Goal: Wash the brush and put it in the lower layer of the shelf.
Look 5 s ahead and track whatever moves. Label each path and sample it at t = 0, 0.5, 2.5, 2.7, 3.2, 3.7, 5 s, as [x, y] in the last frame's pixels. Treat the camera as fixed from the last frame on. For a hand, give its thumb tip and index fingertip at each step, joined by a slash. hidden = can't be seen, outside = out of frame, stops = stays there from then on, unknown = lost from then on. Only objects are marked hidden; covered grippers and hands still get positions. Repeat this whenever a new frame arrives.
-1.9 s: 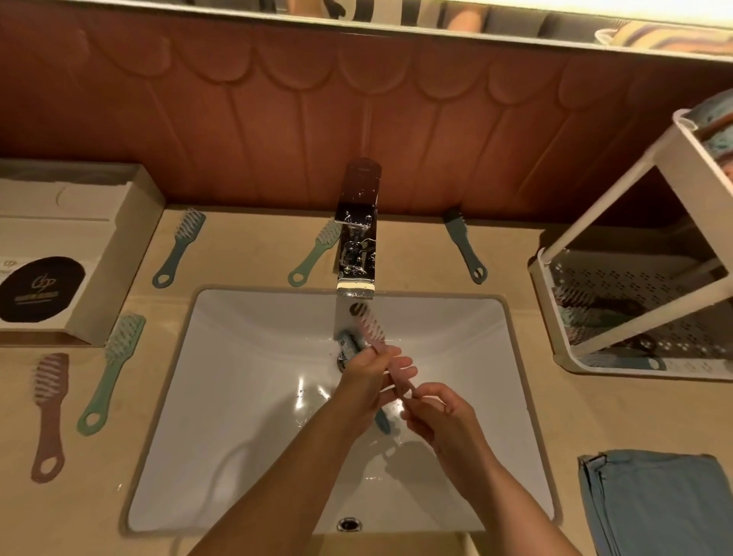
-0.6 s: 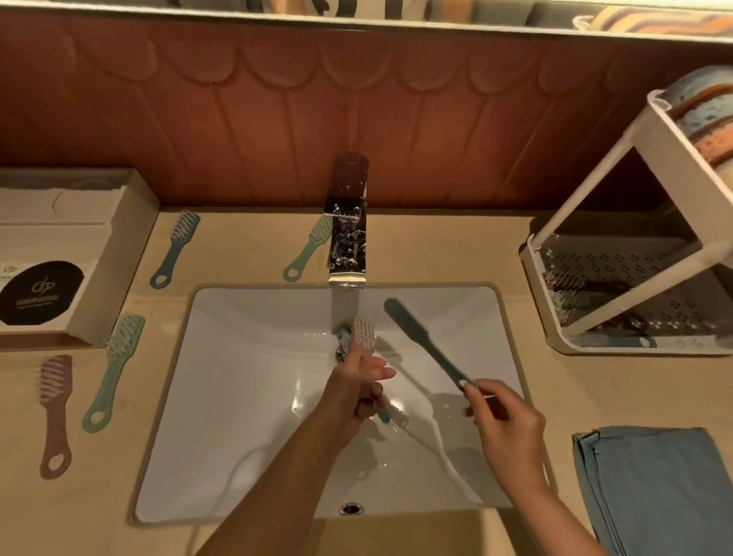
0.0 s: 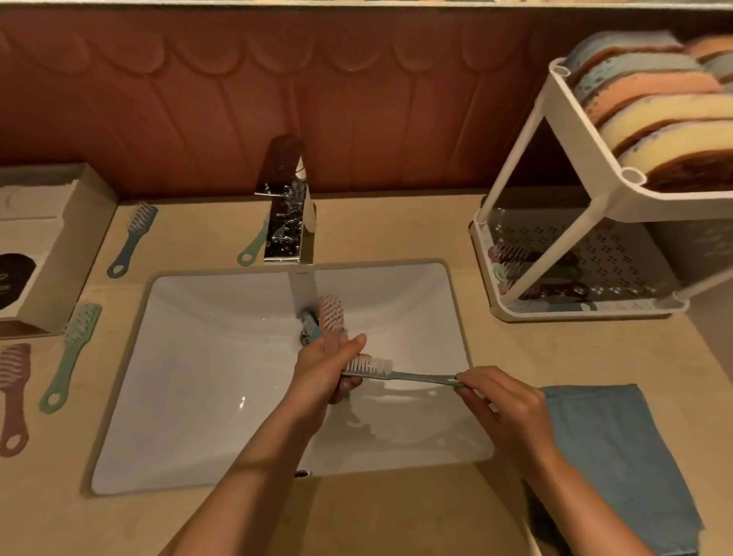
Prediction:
pink scrub brush: [333, 342] [370, 314] [470, 323] [472, 326] [501, 347] [542, 342] [584, 304]
dark teal scrub brush: [403, 374] [450, 345] hidden hidden hidden hidden hidden
left hand: [363, 335]/[356, 344] [398, 324]/[391, 329] [470, 309]/[488, 308] [473, 312]/[491, 312] [511, 338]/[523, 345] [533, 346]/[539, 351] [545, 266]/[536, 261]
right hand: [460, 382]/[458, 378] [483, 354]/[471, 318] [519, 233]/[522, 228] [529, 251]/[527, 244] [528, 324]/[522, 307] [551, 313]/[553, 296] [579, 299]/[564, 296]

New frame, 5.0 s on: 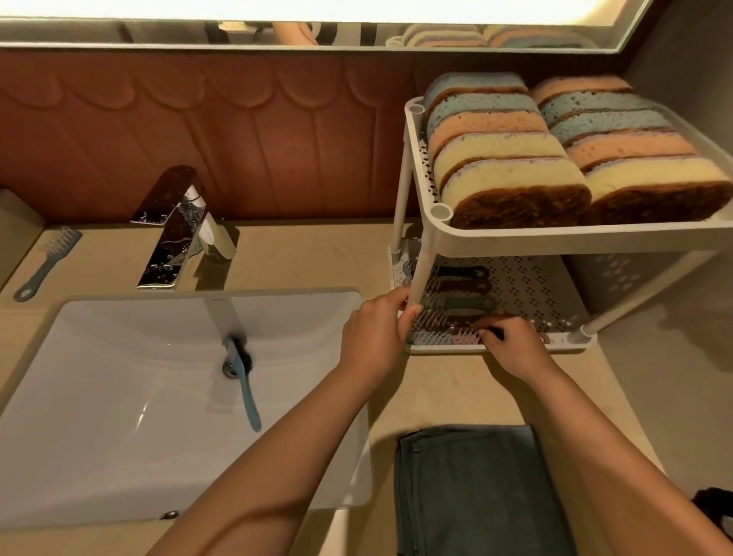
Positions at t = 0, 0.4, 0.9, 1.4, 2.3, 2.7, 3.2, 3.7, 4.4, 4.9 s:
pink scrub brush: [487, 337] [502, 339] stops
blue scrub brush: [48, 264] [48, 264] [48, 264] [48, 264] [46, 261] [52, 267] [35, 293] [72, 362] [190, 359] [284, 352]
mint green scrub brush: hidden hidden [160, 265] [160, 265] [146, 266] [111, 273] [87, 305] [116, 366] [236, 393] [332, 387]
left hand: [418, 298]/[417, 292] [398, 341]/[396, 326] [224, 377]/[234, 379] [48, 354]/[63, 347] [42, 286]/[28, 276] [46, 290]/[30, 291] [22, 298]/[28, 311] [57, 386]/[81, 382] [198, 391]/[196, 397] [297, 380]/[294, 385]
right hand: [482, 331]/[472, 328] [457, 337]/[449, 328] [291, 375]/[278, 371] [153, 337]/[145, 326] [147, 304]/[141, 304] [128, 303]/[109, 299] [113, 336]/[112, 324] [178, 379]/[151, 375] [293, 385]/[291, 370] [312, 393]/[321, 378]

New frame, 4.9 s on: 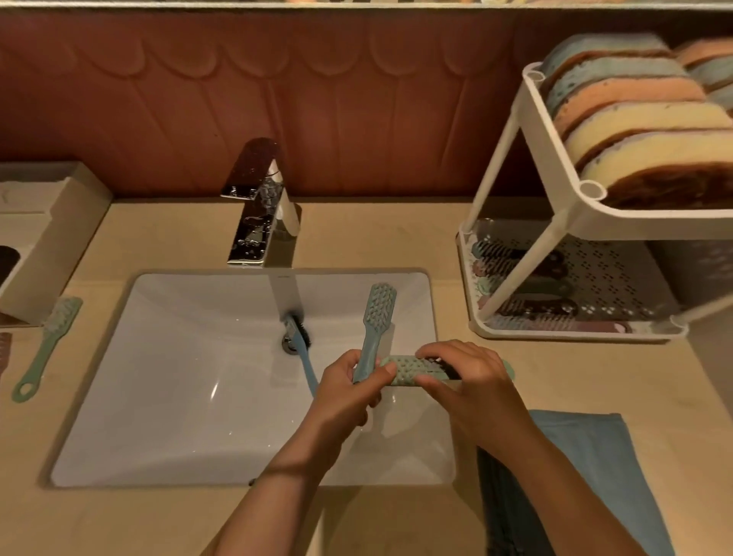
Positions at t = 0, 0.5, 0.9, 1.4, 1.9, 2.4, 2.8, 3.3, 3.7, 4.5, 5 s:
blue scrub brush: [373, 332] [409, 323] [407, 327] [430, 336] [471, 349] [601, 328] [584, 278] hidden hidden [571, 290] [571, 290]
mint green scrub brush: [441, 370] [584, 299] [580, 297] [581, 303] [581, 310] stops
left hand: [393, 360]/[386, 365] [407, 341]/[421, 348] [407, 350]/[418, 355] [412, 354]/[431, 367] [438, 361]/[462, 388] [523, 304]/[494, 266] [538, 267]/[522, 262] [539, 269]/[521, 266] [537, 270]/[520, 265] [418, 347]/[411, 338] [137, 390]/[144, 377]
right hand: [414, 374]/[415, 360] [577, 300]/[577, 286] [553, 297]/[548, 288] [563, 313]/[565, 293] [479, 351]/[497, 319] [597, 314]/[610, 283] [588, 280]/[580, 264] [544, 279]/[539, 275] [543, 295]/[538, 276] [447, 362]/[436, 362] [256, 404]/[249, 407]

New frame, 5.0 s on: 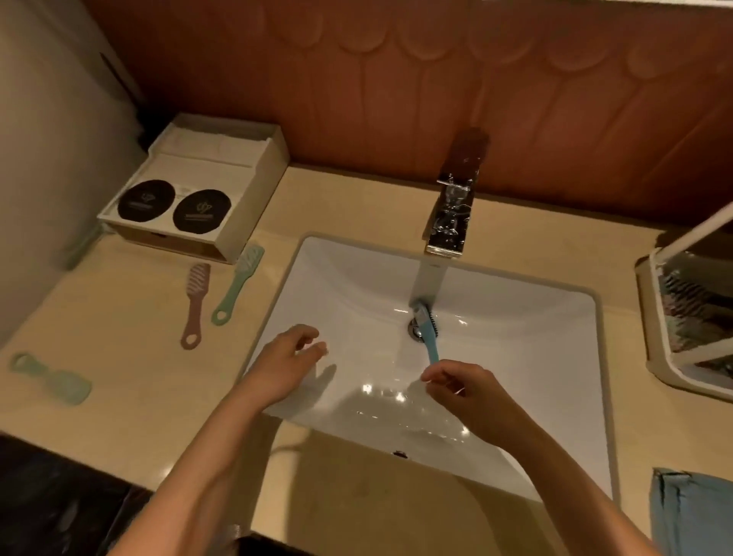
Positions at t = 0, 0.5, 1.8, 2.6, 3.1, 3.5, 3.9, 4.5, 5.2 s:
mint green scrub brush: [237, 284] [237, 284] [348, 332] [371, 338] [410, 355] [531, 392] [690, 417] outside outside
pink scrub brush: [195, 305] [195, 305] [195, 305] [200, 319] [269, 316] [389, 352] [515, 373] [611, 385] [657, 390]
left hand: [323, 343]/[321, 332] [227, 306]/[208, 306] [236, 313]/[226, 323] [204, 281]/[193, 300] [261, 292]/[263, 299] [399, 327]/[399, 319] [528, 347]/[520, 334] [628, 356]/[609, 342] [663, 357]/[636, 339]
right hand: [427, 386]/[421, 387] [337, 362]/[328, 365] [331, 312]/[334, 303] [356, 321]/[360, 309] [404, 340]/[402, 325] [533, 376]/[543, 342] [698, 417]/[705, 388] outside outside

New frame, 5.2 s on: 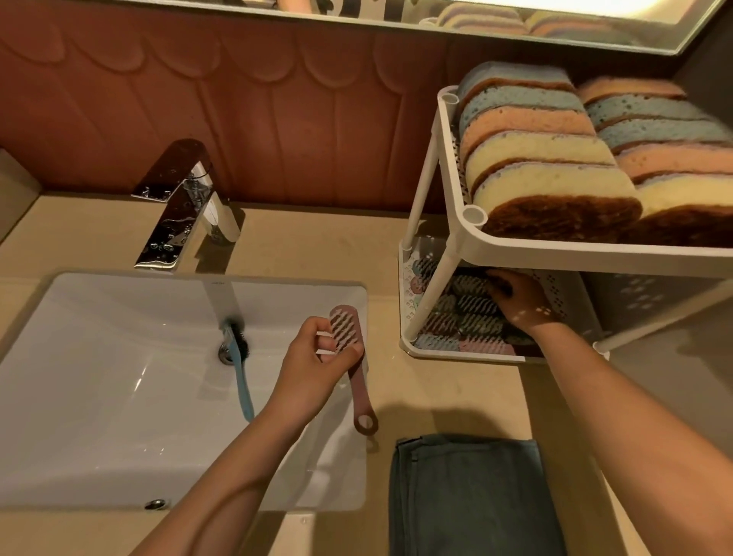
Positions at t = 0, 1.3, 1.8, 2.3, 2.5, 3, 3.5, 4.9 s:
pink scrub brush: [355, 369] [507, 322] [490, 272] [480, 269] [483, 272] [492, 279] [492, 279] hidden
left hand: [359, 337]/[344, 324] [440, 300]/[433, 286] [437, 299]/[430, 291] [438, 298]/[432, 287] [439, 300]/[432, 289] [429, 313]/[419, 296] [236, 391]/[241, 396] outside
right hand: [488, 287]/[485, 276] [510, 328]/[509, 309] [493, 261]/[510, 245] [484, 269]/[496, 254] [479, 287]/[481, 283] [453, 349]/[447, 342] [298, 402]/[285, 401] outside

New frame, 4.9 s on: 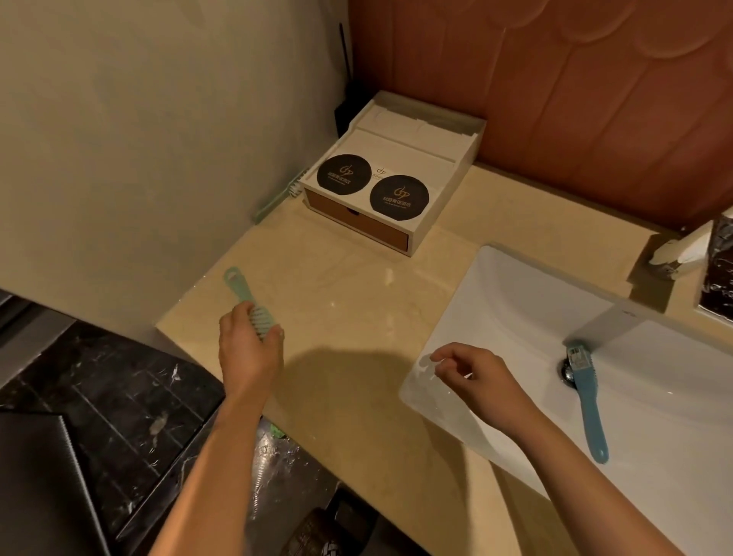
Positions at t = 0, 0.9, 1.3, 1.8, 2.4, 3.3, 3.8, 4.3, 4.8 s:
mint green scrub brush: [251, 304] [399, 296] [426, 281] [441, 273] [457, 297] outside outside outside outside
mint green scrub brush: [278, 199] [278, 199] [287, 183] [289, 189] [313, 246] [710, 430] outside outside outside
left hand: [275, 324]/[250, 300] [371, 295]/[371, 267] [284, 208]/[276, 198] [265, 207]/[267, 206] [310, 263]/[311, 271] [635, 424]/[650, 439] outside outside outside
right hand: [439, 363]/[426, 365] [386, 299]/[386, 290] [412, 281]/[416, 272] [431, 273]/[432, 267] [446, 302]/[448, 294] outside outside outside outside

